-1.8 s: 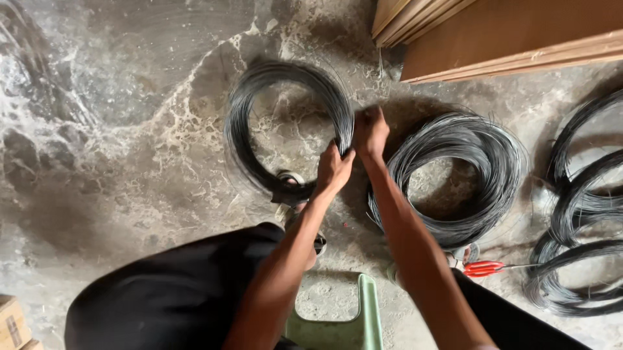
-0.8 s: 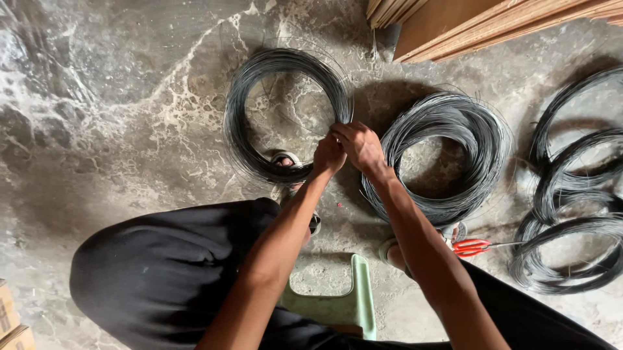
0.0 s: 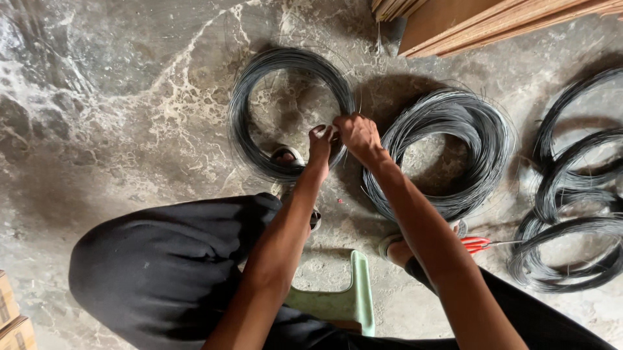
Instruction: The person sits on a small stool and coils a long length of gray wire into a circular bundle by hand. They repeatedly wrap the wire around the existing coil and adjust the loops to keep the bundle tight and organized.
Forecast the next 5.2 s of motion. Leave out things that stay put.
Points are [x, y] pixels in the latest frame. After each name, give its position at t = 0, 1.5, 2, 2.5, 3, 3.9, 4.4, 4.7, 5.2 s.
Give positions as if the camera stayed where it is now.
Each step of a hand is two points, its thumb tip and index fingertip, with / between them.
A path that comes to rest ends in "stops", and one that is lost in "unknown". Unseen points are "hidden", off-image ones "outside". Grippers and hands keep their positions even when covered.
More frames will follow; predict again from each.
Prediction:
left hand: [335, 130]/[327, 125] [336, 149]/[333, 134] [338, 131]/[336, 134] [336, 144]/[337, 141] [335, 141]/[337, 138] [335, 139]/[335, 139] [331, 149]/[333, 144] [337, 143]/[336, 143] [334, 135]/[336, 134]
right hand: [339, 129]/[336, 132] [338, 141]/[339, 144] [339, 146]/[349, 148] [341, 133]/[342, 130] [335, 142]/[334, 137] [344, 140]/[347, 141] [344, 134]/[345, 133] [340, 133]/[339, 131] [335, 141]/[337, 137]

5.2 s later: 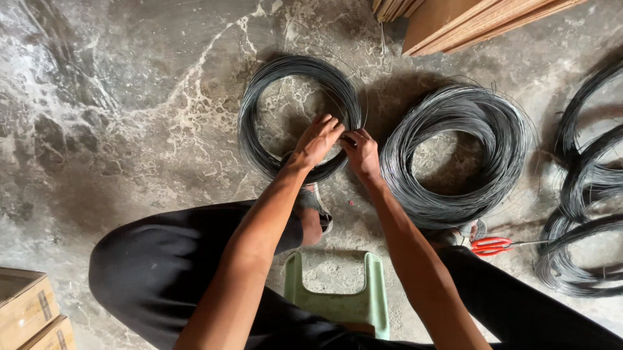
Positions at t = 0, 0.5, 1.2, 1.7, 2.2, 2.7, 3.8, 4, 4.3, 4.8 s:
small gray wire coil: [300, 121] [298, 119] [300, 122] [300, 125] [297, 129] [291, 132] [293, 115] stops
left hand: [339, 139]/[340, 138] [339, 140]/[341, 138] [317, 137]/[323, 129] [315, 153]/[323, 148] [326, 166]/[325, 167] [233, 133]/[237, 131] [232, 111]/[234, 110] [230, 109]/[231, 107] [228, 111]/[228, 108] [222, 108]/[220, 102]
right hand: [339, 144]/[342, 140] [345, 137]/[353, 136] [335, 148]/[340, 151] [345, 147]/[346, 148] [339, 174]/[341, 158] [316, 163]/[314, 161] [271, 120]/[262, 116] [299, 124]/[297, 113] [317, 148]/[327, 133] [289, 127]/[289, 114]

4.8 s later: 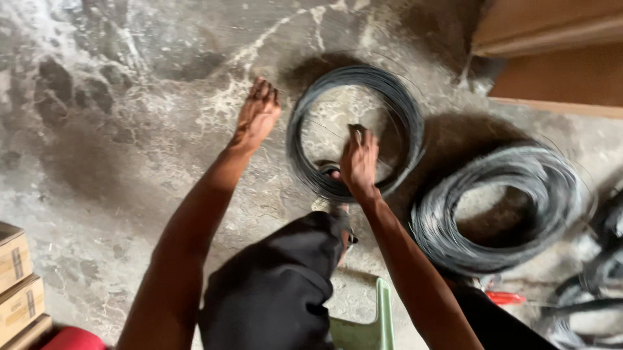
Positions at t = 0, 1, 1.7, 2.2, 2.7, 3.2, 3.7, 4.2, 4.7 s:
small gray wire coil: [355, 134] [349, 135] [400, 167] [467, 218] [489, 239] [468, 219] [469, 203] [476, 208] [490, 226]
left hand: [277, 106]/[276, 98] [289, 119]/[292, 120] [337, 140]/[338, 134] [451, 234]/[489, 220] [434, 290]/[489, 264] [426, 266]/[467, 254] [435, 271]/[470, 246] [448, 258]/[475, 242] [440, 244]/[470, 223]
right hand: [348, 146]/[350, 130] [281, 118]/[290, 129] [352, 167]/[345, 166] [454, 216]/[451, 213] [448, 235]/[437, 228] [431, 236]/[421, 223] [452, 220]/[451, 207] [437, 228]/[432, 220] [462, 259]/[453, 252]

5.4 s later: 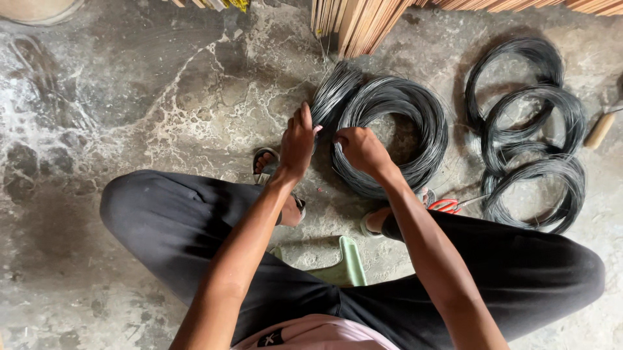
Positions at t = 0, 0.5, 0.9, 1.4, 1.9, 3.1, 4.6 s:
small gray wire coil: [329, 105] [330, 105] [333, 113] [321, 116] [324, 113] [336, 109] [325, 104]
left hand: [322, 132]/[306, 109] [333, 134]/[311, 106] [343, 142]/[330, 116] [347, 143]/[334, 125] [343, 139]/[329, 116] [340, 134]/[323, 121] [335, 129]/[317, 120]
right hand: [340, 145]/[334, 145] [347, 148]/[343, 147] [345, 144]/[347, 146] [304, 108]/[304, 106] [330, 139]/[328, 130] [341, 144]/[336, 148] [365, 103]/[359, 100]

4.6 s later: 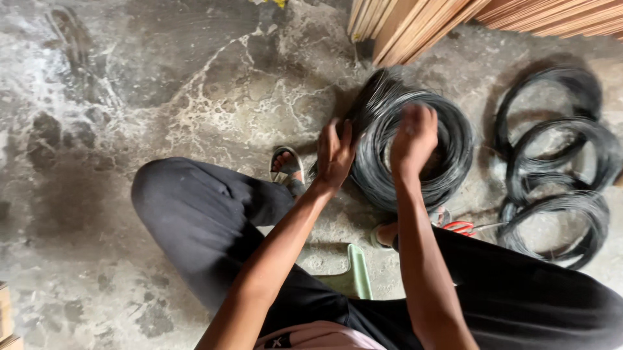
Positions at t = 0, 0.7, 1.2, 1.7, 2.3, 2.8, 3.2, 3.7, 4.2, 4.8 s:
small gray wire coil: [358, 115] [363, 114] [358, 113] [359, 115] [357, 115] [361, 118] [362, 120] [362, 121] [365, 118] [373, 118]
left hand: [365, 141]/[348, 130] [356, 138]/[345, 128] [345, 135]/[336, 125] [350, 138]/[336, 126] [348, 137]/[337, 127] [345, 146]/[341, 128] [343, 155]/[344, 134] [343, 158]/[342, 135] [356, 148]/[345, 126] [360, 145]/[351, 125]
right hand: [400, 119]/[394, 115] [347, 138]/[354, 146] [341, 134]/[345, 137] [349, 136]/[348, 139] [336, 153]/[333, 155] [345, 141]/[339, 139] [343, 157]/[340, 156] [352, 163]/[346, 161] [352, 148]/[351, 143] [360, 146]/[357, 145]

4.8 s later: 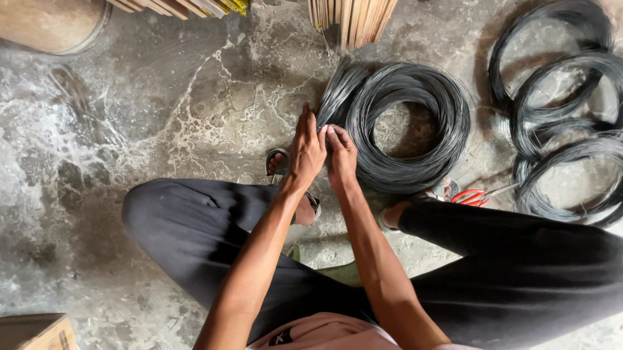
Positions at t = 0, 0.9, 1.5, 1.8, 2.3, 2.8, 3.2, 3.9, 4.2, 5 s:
right hand: [331, 133]/[328, 132] [309, 142]/[310, 139] [322, 133]/[322, 128] [320, 135]/[316, 134] [327, 137]/[321, 130] [315, 141]/[315, 132] [316, 133]/[320, 134] [328, 136]/[332, 136] [329, 135]/[331, 133] [321, 149]/[319, 148]

